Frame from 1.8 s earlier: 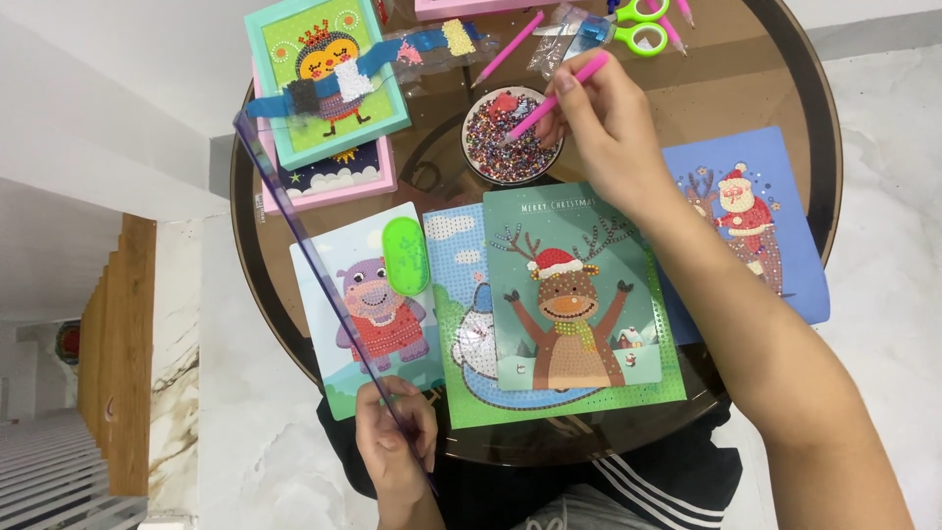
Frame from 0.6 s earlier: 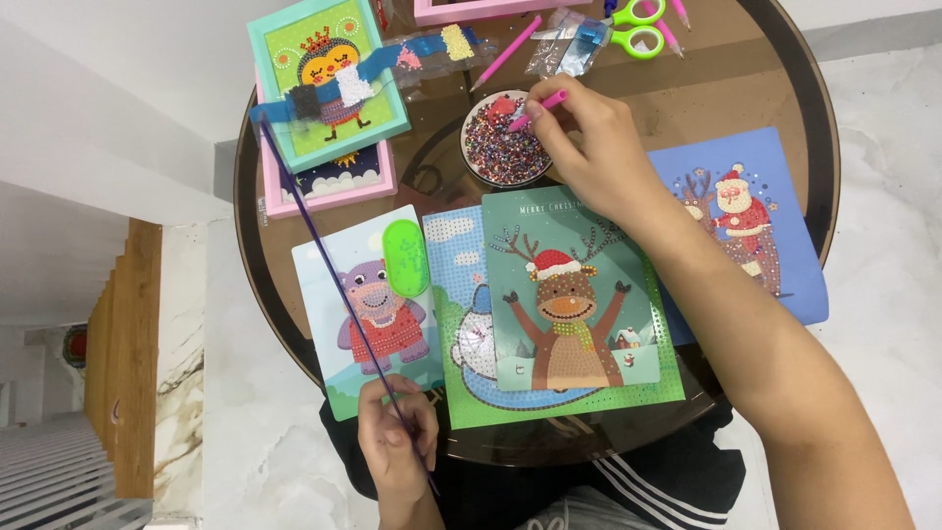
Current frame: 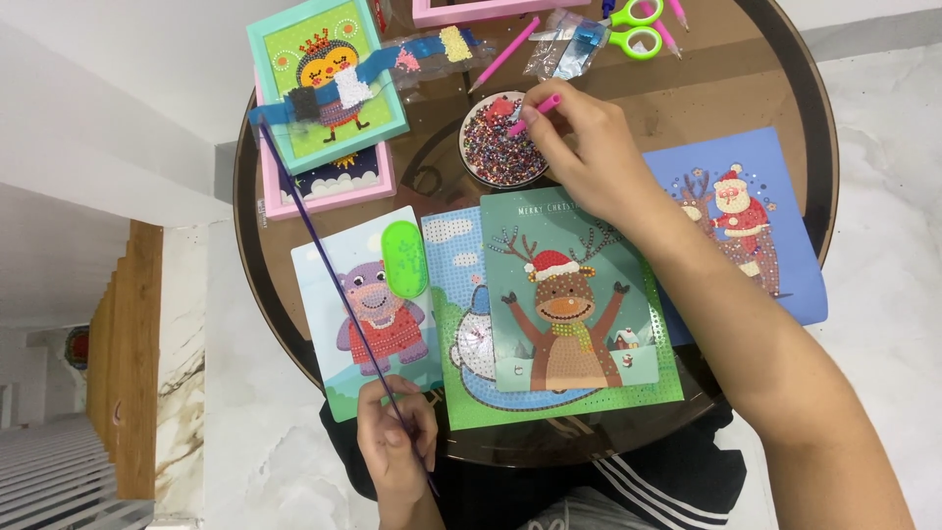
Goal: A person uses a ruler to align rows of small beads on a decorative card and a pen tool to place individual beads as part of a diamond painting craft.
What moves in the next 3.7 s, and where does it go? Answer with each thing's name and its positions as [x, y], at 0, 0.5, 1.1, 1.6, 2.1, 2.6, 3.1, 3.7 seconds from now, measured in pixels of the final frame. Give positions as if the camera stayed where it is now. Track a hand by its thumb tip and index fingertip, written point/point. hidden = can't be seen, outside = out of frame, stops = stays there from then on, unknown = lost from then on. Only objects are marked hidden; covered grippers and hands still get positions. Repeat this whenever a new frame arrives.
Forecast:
translucent purple ruler: [347, 305] [348, 305] [352, 307] [351, 307] [354, 306] [356, 304] [367, 288] [376, 277]
pink diamond painting pen: [533, 116] [535, 116] [543, 121] [538, 125] [543, 121] [538, 130] [459, 256] [470, 251]
left hand: [394, 425]/[416, 393] [394, 422]/[417, 394] [395, 422]/[417, 394] [396, 421]/[416, 392] [396, 422]/[418, 391] [394, 421]/[415, 390] [395, 407]/[415, 378] [397, 401]/[416, 373]
right hand: [527, 114]/[525, 119] [527, 112]/[527, 122] [533, 108]/[535, 129] [529, 114]/[533, 135] [535, 108]/[538, 131] [539, 111]/[534, 126] [459, 252]/[450, 268] [470, 248]/[464, 265]

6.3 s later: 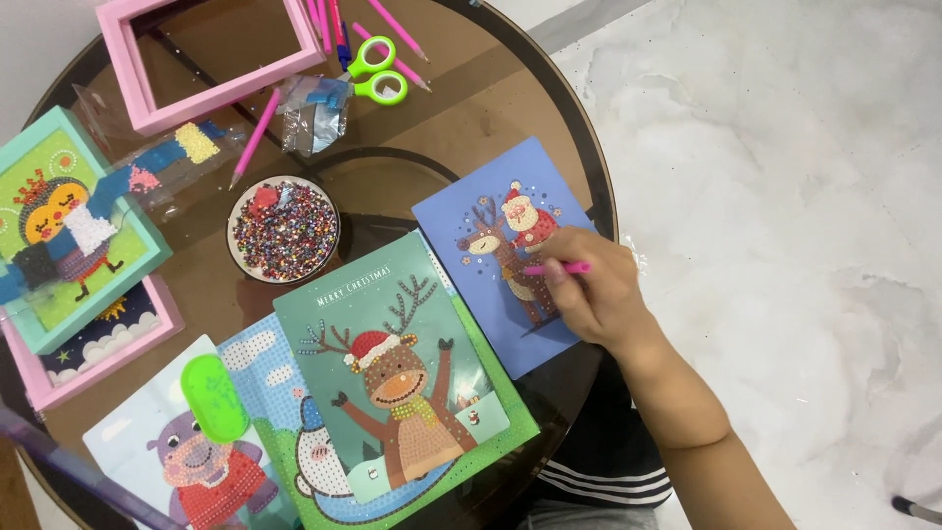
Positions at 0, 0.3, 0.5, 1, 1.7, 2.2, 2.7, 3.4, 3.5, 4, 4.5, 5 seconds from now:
translucent purple ruler: hidden [99, 454] [143, 446] [172, 467] [398, 443] [573, 307] [523, 313] [575, 299] [568, 295] [581, 285] [580, 260] [561, 260]
pink diamond painting pen: [553, 269] [614, 259] [760, 304] [630, 512] outside [655, 382] [588, 367] [645, 353] [642, 354] [653, 346] [653, 326] [628, 314]
right hand: [543, 262]/[534, 263] [640, 273]/[621, 261] [786, 360]/[757, 296] outside outside [634, 437]/[647, 448] [595, 425]/[608, 447] [634, 395]/[652, 430] [630, 388]/[647, 425] [645, 386]/[659, 406] [641, 364]/[654, 395] [631, 354]/[642, 381]

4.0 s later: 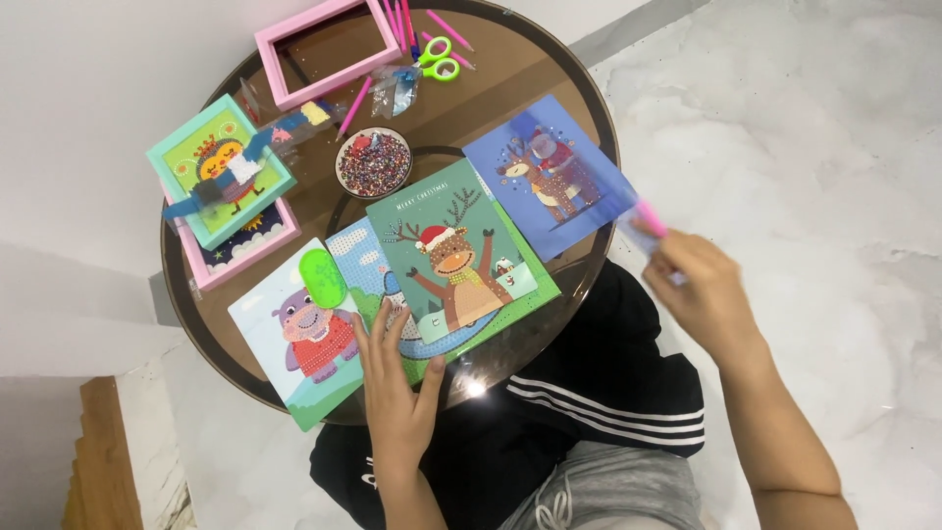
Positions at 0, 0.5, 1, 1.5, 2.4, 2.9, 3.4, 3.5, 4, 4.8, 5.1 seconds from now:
translucent purple ruler: [596, 185] [594, 166] [581, 176] [579, 176] [581, 182] [587, 171] [580, 173] stops
pink diamond painting pen: [656, 228] [655, 213] [637, 214] [631, 208] [630, 226] [640, 220] [649, 223] [646, 225] [637, 218] [645, 225] [646, 225]
left hand: [439, 355]/[405, 309] [442, 351]/[408, 306] [442, 348]/[411, 308] [443, 351]/[412, 310] [441, 355]/[410, 311] [444, 352]/[413, 311] [436, 350]/[410, 308] [424, 357]/[406, 310] [403, 363]/[400, 310] [399, 356]/[393, 314] [397, 353]/[393, 314]
right hand: [654, 267]/[665, 274] [650, 250]/[660, 266] [643, 251]/[651, 263] [646, 250]/[658, 257] [641, 259]/[656, 273] [635, 256]/[636, 264] [633, 254]/[615, 228] [632, 252]/[613, 230] stops

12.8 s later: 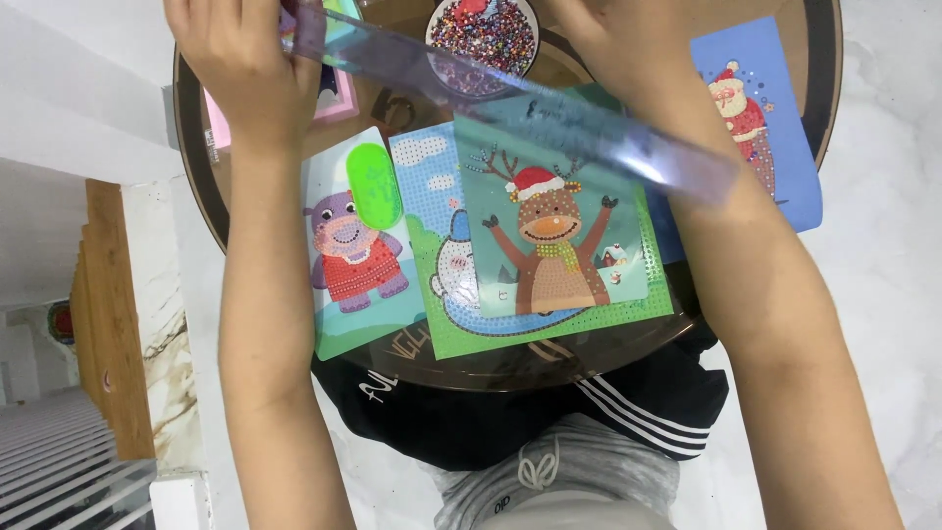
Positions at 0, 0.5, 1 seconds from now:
translucent purple ruler: [511, 105] [507, 110] outside
left hand: outside/[283, 18] outside outside/[232, 11]

